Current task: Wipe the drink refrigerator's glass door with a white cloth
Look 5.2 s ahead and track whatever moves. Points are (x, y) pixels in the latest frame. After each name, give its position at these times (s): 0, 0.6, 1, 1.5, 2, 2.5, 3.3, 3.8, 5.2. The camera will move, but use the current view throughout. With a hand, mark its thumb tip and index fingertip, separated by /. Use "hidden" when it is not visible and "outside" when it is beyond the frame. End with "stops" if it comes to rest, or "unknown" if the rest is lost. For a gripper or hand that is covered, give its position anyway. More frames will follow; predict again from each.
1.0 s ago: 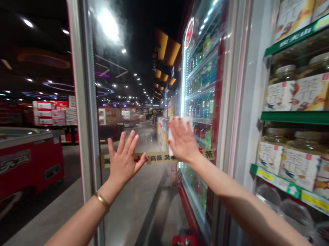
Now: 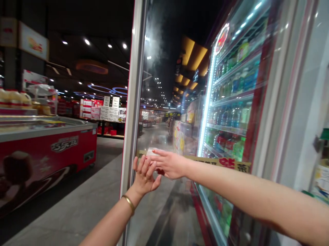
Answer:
white cloth: (155, 157) (173, 109) (223, 140) (248, 155) (235, 162) (208, 150) (223, 112) (198, 105) (199, 181)
left hand: (159, 172)/(156, 163) (159, 172)/(161, 161) (173, 161)/(177, 147) (174, 164)/(178, 148) stops
right hand: (157, 149)/(149, 138) (162, 121)/(160, 105) (208, 146)/(211, 130) (227, 159)/(238, 144) (218, 168)/(229, 156) (206, 154)/(208, 140) (212, 114)/(218, 98) (191, 110)/(194, 92) (204, 181)/(202, 169)

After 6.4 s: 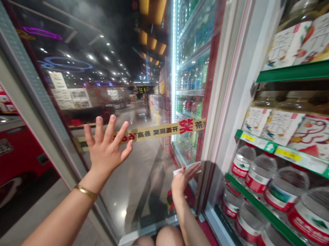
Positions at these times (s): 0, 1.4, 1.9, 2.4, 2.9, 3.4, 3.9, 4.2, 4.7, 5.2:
white cloth: hidden (86, 131) (83, 152) (94, 151) (105, 136) (130, 126) (141, 144) (79, 52) (106, 56) (153, 85)
left hand: (132, 140)/(127, 123) (105, 136)/(96, 123) (117, 152)/(98, 139) (121, 156)/(108, 144) (130, 152)/(123, 136) (134, 141)/(137, 122) (141, 151)/(154, 134) (126, 88)/(117, 56) (142, 89)/(138, 61) (162, 107)/(168, 83)

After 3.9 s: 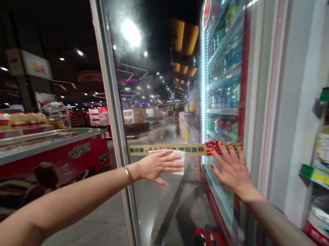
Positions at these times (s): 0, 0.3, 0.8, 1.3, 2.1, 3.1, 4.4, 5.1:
white cloth: (168, 162) (136, 97) (150, 97) (180, 112) (201, 75) (150, 176) (144, 150) (195, 207)
left hand: (167, 169)/(179, 154) (160, 115)/(156, 95) (172, 115)/(170, 96) (188, 131)/(193, 109) (226, 107)/(227, 84) (153, 180)/(152, 159) (163, 161)/(155, 147) (205, 218)/(213, 204)
right hand: (209, 164)/(212, 150) (209, 163)/(212, 150) (208, 163)/(212, 150) (209, 162)/(220, 147) (214, 165)/(229, 157) (199, 158)/(202, 142) (197, 159)/(191, 146) (198, 157)/(191, 146)

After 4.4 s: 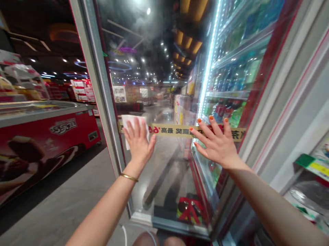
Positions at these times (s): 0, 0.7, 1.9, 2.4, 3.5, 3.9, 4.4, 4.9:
white cloth: (135, 131) (186, 185) (189, 193) (175, 186) (126, 128) (121, 120) (135, 116) (143, 95)
left hand: (157, 142)/(148, 127) (194, 194)/(203, 183) (192, 198)/(198, 194) (178, 194)/(186, 185) (146, 138)/(136, 123) (140, 129)/(132, 112) (150, 131)/(151, 112) (163, 116)/(163, 92)
right hand: (194, 142)/(191, 128) (195, 140)/(190, 128) (207, 142)/(209, 125) (201, 139)/(197, 124) (202, 138)/(202, 124) (202, 138)/(202, 124) (194, 141)/(199, 124) (193, 139)/(197, 122)

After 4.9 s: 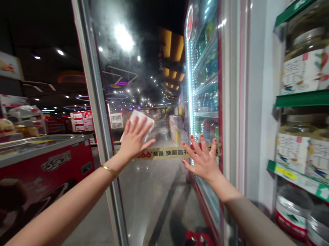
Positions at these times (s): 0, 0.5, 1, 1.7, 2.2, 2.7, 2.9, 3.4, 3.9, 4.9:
white cloth: (138, 126) (130, 125) (117, 122) (169, 144) (183, 120) (185, 130) (147, 102) (119, 163) (127, 173) (148, 177)
left hand: (155, 141)/(153, 123) (148, 138)/(146, 121) (136, 127)/(127, 111) (172, 160)/(185, 152) (186, 141)/(201, 131) (190, 151)/(204, 140) (167, 117)/(166, 97) (138, 167)/(127, 154) (146, 177)/(134, 163) (156, 190)/(162, 173)
right hand: (183, 159)/(182, 143) (182, 159)/(182, 142) (184, 148)/(181, 132) (189, 142)/(194, 121) (188, 148)/(203, 126) (195, 144)/(211, 125) (197, 140)/(200, 124) (153, 171)/(145, 158) (155, 170)/(145, 158) (175, 163)/(170, 150)

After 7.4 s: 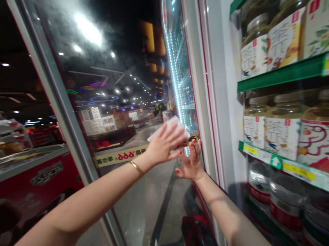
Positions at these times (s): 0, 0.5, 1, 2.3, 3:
white cloth: (170, 134) (181, 134) (186, 138) (166, 128) (140, 110)
left hand: (178, 151)/(184, 134) (191, 150)/(199, 133) (135, 164)/(133, 149) (124, 172)/(114, 160) (126, 170)/(114, 159)
right hand: (173, 166)/(180, 152) (181, 160)/(193, 143) (175, 141)/(186, 127) (159, 138)/(155, 118) (130, 118)/(132, 96)

